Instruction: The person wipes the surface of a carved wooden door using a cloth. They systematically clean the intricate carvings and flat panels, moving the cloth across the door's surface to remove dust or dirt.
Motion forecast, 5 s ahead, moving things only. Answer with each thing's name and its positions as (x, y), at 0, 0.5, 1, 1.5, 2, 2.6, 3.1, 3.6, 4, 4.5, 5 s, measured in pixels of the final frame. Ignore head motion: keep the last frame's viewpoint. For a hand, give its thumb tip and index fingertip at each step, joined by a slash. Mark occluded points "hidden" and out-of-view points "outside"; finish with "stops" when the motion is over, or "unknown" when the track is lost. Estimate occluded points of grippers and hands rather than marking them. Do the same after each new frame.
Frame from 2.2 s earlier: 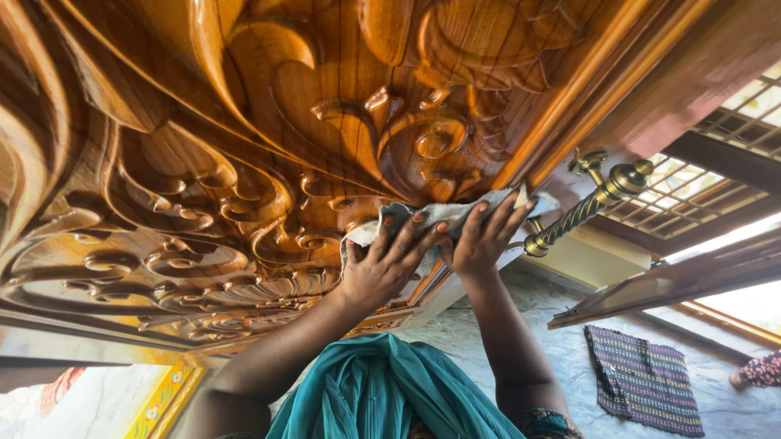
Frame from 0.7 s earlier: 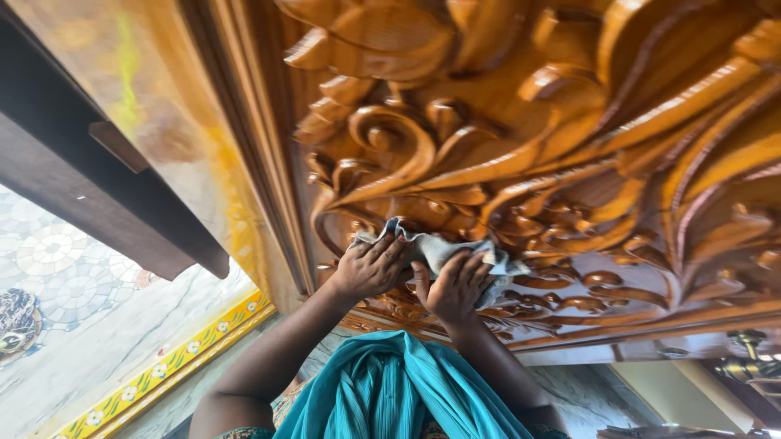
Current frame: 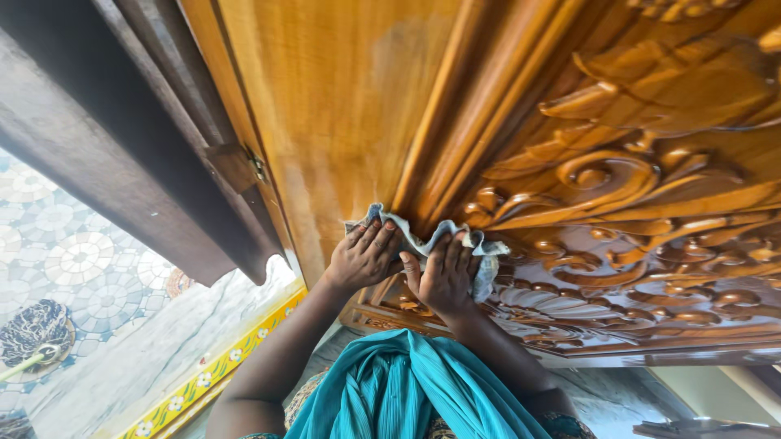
grey-white cleaning cloth: (422, 244) (368, 231) (366, 244) (378, 256) (445, 264) (524, 278) (623, 299) (722, 310) (636, 308) (573, 294) (487, 279)
left hand: (404, 260)/(398, 227) (363, 253)/(341, 215) (363, 253)/(346, 227) (375, 274)/(359, 244) (437, 287)/(429, 251) (499, 304)/(511, 277) (566, 325)/(600, 306) (662, 338)/(707, 321) (593, 334)/(617, 318) (542, 326)/(554, 301) (472, 304)/(474, 277)
right hand: (406, 257)/(446, 233) (377, 255)/(405, 230) (374, 257)/(390, 239) (386, 271)/(406, 255) (452, 277)/(489, 258) (544, 287)/(568, 276) (618, 312)/(696, 305) (706, 340)/outside (643, 325)/(707, 309) (571, 306)/(633, 294) (472, 294)/(526, 280)

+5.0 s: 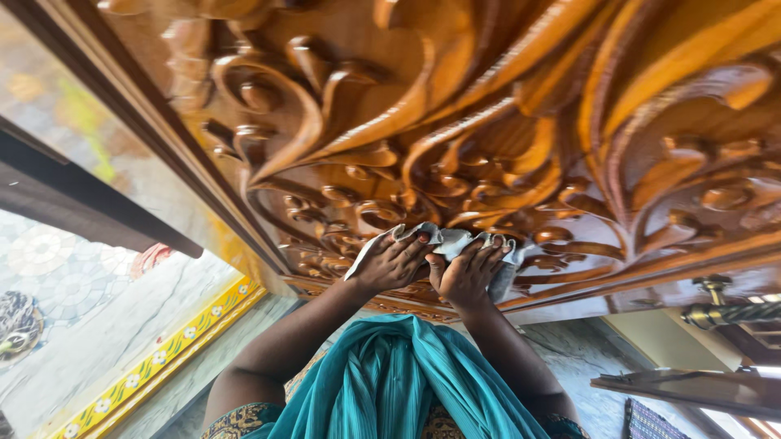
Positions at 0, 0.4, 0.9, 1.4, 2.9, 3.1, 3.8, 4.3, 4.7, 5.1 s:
grey-white cleaning cloth: (444, 243) (380, 230) (315, 210) (264, 192) (417, 256) (432, 263) (509, 292) (523, 296) (494, 305) (462, 292)
left hand: (430, 269)/(431, 241) (371, 251)/(370, 225) (310, 226)/(299, 197) (274, 215)/(230, 178) (387, 273)/(405, 254) (404, 283)/(426, 266) (468, 323)/(494, 307) (485, 328)/(519, 310) (460, 326)/(483, 315) (430, 318)/(447, 310)
right hand: (429, 258)/(479, 241) (365, 251)/(401, 227) (296, 233)/(326, 204) (265, 221)/(279, 190) (432, 265)/(450, 256) (461, 274)/(471, 267) (520, 303)/(560, 300) (531, 303)/(579, 302) (507, 306)/(543, 294) (480, 291)/(522, 282)

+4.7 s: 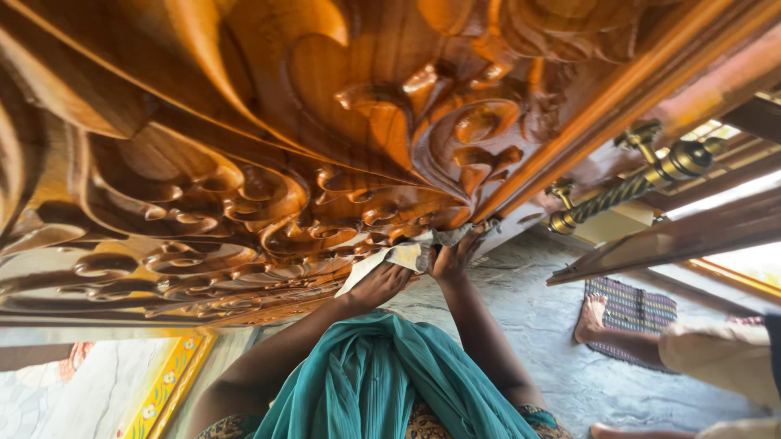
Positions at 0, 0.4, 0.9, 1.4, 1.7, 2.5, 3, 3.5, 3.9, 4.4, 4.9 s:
grey-white cleaning cloth: (419, 251) (382, 253) (302, 256) (227, 262) (181, 260) (154, 285) (179, 274) (243, 262) (308, 254) (378, 247) (364, 240)
left hand: (399, 284)/(415, 264) (369, 290)/(381, 275) (294, 294)/(297, 276) (215, 293)/(201, 275) (169, 294)/(151, 278) (149, 301)/(132, 285) (188, 296)/(153, 277) (254, 282)/(239, 269) (308, 274)/(310, 256) (362, 275)/(376, 248) (343, 270)/(357, 248)
right hand: (428, 248)/(453, 222) (394, 246)/(425, 222) (307, 262)/(329, 239) (233, 268)/(254, 247) (187, 274)/(206, 246) (168, 292)/(159, 271) (197, 287)/(197, 264) (262, 268)/(274, 249) (343, 248)/(360, 238) (395, 250)/(441, 225) (370, 238)/(402, 219)

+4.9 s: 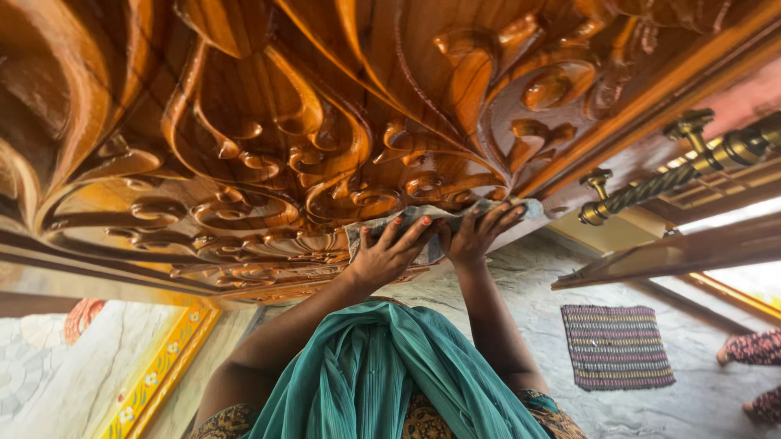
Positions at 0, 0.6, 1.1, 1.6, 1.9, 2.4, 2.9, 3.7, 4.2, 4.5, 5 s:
grey-white cleaning cloth: (437, 223) (404, 238) (331, 239) (265, 248) (233, 253) (175, 252) (157, 268) (243, 279) (292, 266) (338, 266) (392, 265)
left hand: (413, 251)/(433, 230) (379, 257)/(395, 242) (318, 258)/(323, 243) (252, 263)/(254, 248) (233, 269)/(215, 248) (184, 267)/(136, 248) (167, 272)/(114, 261) (239, 288)/(221, 271) (280, 283)/(267, 264) (293, 290)/(322, 273) (358, 293)/(378, 276)
right hand: (439, 223)/(479, 206) (405, 239)/(444, 222) (333, 247)/(340, 228) (264, 258)/(265, 238) (224, 268)/(233, 245) (168, 284)/(168, 259) (169, 279)/(163, 263) (264, 275)/(268, 264) (311, 268)/(330, 255) (357, 259)/(385, 248) (415, 261)/(448, 253)

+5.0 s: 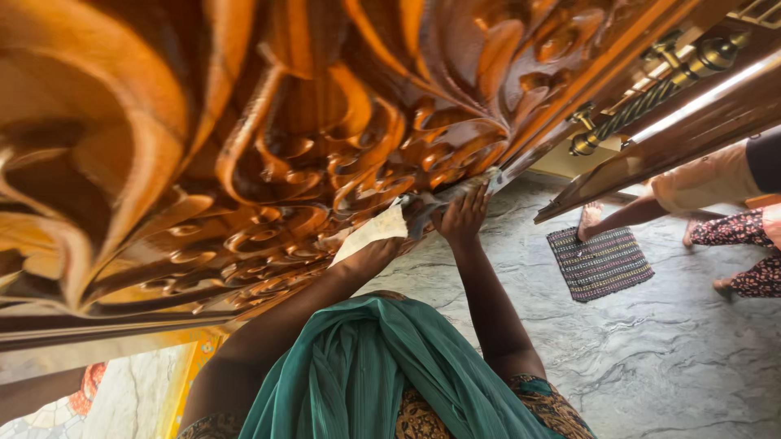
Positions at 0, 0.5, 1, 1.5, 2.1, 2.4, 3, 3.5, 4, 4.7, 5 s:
grey-white cleaning cloth: (409, 216) (430, 196) (410, 199) (416, 200) (412, 204) stops
left hand: (384, 253)/(399, 232) (411, 239)/(428, 215) (384, 239)/(402, 211) (382, 245)/(396, 218) (381, 252)/(393, 226) stops
right hand: (432, 204)/(462, 187) (458, 190)/(496, 157) (421, 195)/(463, 171) (424, 200)/(459, 180) (422, 206)/(459, 184) (423, 207)/(460, 186) (419, 206)/(460, 186) (419, 201)/(461, 187) (421, 202)/(460, 187) (420, 199)/(459, 183) (418, 198)/(458, 181)

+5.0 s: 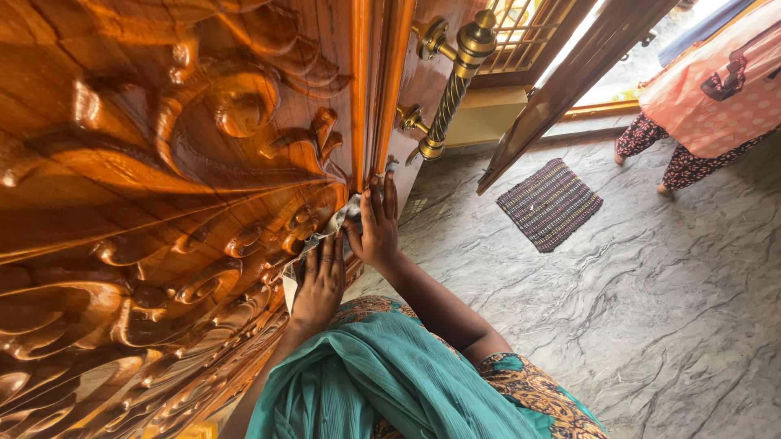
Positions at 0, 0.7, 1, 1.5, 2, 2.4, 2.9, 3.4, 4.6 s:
grey-white cleaning cloth: (338, 222) (349, 232) (351, 236) (351, 246) (360, 261) (335, 277) (272, 306) (237, 316) (249, 316)
left hand: (337, 277)/(337, 250) (341, 272)/(340, 251) (336, 275)/(343, 250) (350, 277)/(345, 258) (354, 301)/(356, 280) (328, 316)/(331, 297) (268, 339)/(266, 324) (241, 345)/(231, 325) (246, 345)/(242, 325)
right hand: (344, 217)/(368, 190) (349, 227)/(374, 209) (365, 217)/(386, 191) (370, 228)/(382, 208) (362, 251)/(372, 225) (337, 279)/(355, 250) (271, 319)/(279, 293) (245, 326)/(256, 303) (243, 326)/(253, 302)

